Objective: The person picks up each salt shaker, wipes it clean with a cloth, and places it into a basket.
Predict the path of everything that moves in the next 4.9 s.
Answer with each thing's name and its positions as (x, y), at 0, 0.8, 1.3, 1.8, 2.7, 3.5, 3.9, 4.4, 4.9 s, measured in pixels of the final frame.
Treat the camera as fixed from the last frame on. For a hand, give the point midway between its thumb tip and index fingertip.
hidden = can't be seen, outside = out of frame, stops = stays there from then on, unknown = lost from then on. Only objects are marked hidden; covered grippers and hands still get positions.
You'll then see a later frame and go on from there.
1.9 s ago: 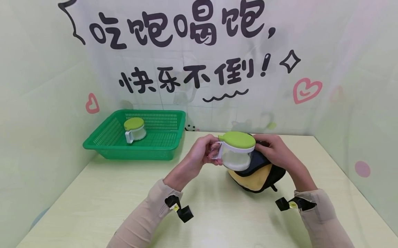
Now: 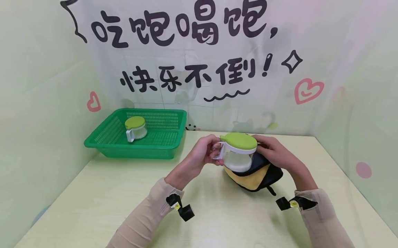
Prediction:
clear salt shaker with green lid: (239, 152) (237, 151) (239, 153) (240, 157) (244, 169) (240, 163) (234, 153) (226, 144) (225, 141)
navy and yellow cloth: (255, 173) (257, 173) (246, 178) (248, 181) (250, 187) (258, 179) (258, 174) stops
left hand: (211, 144) (209, 145) (208, 145) (210, 147) (214, 153) (211, 149) (205, 142) (198, 137) (199, 137)

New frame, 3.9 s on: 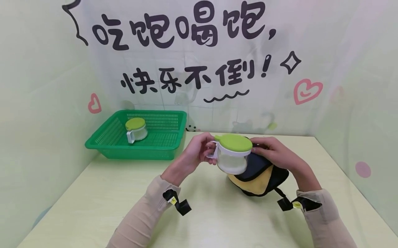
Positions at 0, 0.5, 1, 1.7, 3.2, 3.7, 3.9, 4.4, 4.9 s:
clear salt shaker with green lid: (233, 154) (226, 144) (224, 141) (223, 140) (228, 140) (227, 140) (227, 140) (226, 141) (229, 143)
navy and yellow cloth: (258, 174) (258, 172) (259, 173) (254, 176) (240, 181) (240, 179) (241, 179) (252, 178) (256, 175)
left hand: (205, 143) (198, 137) (198, 138) (200, 139) (206, 142) stops
right hand: (241, 147) (243, 147) (242, 149) (237, 151) (222, 160) (225, 159) (228, 158) (238, 154) (243, 148)

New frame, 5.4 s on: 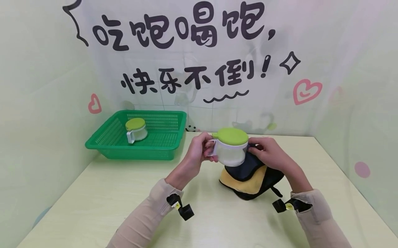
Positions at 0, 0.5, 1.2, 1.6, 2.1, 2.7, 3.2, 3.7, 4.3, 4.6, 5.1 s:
clear salt shaker with green lid: (232, 146) (232, 149) (232, 147) (224, 140) (207, 130) (173, 125) (155, 128) (157, 131) stops
navy and yellow cloth: (251, 176) (242, 180) (238, 187) (247, 180) (259, 173) (258, 174) (259, 174) (260, 173) (261, 173) (263, 173) (271, 169)
left hand: (203, 144) (202, 143) (201, 141) (194, 136) (181, 128) (154, 124) (142, 122) (146, 124) (149, 131) (150, 133) (150, 136)
right hand: (239, 148) (235, 152) (229, 161) (234, 159) (245, 153) (245, 154) (245, 154) (246, 153) (247, 152) (251, 151) (264, 146)

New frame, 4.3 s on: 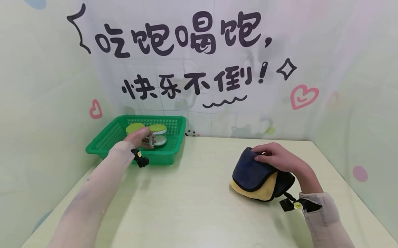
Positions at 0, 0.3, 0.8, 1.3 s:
navy and yellow cloth: (260, 176) (262, 176) (269, 172) (279, 176)
right hand: (246, 156) (250, 154) (263, 149) (282, 156)

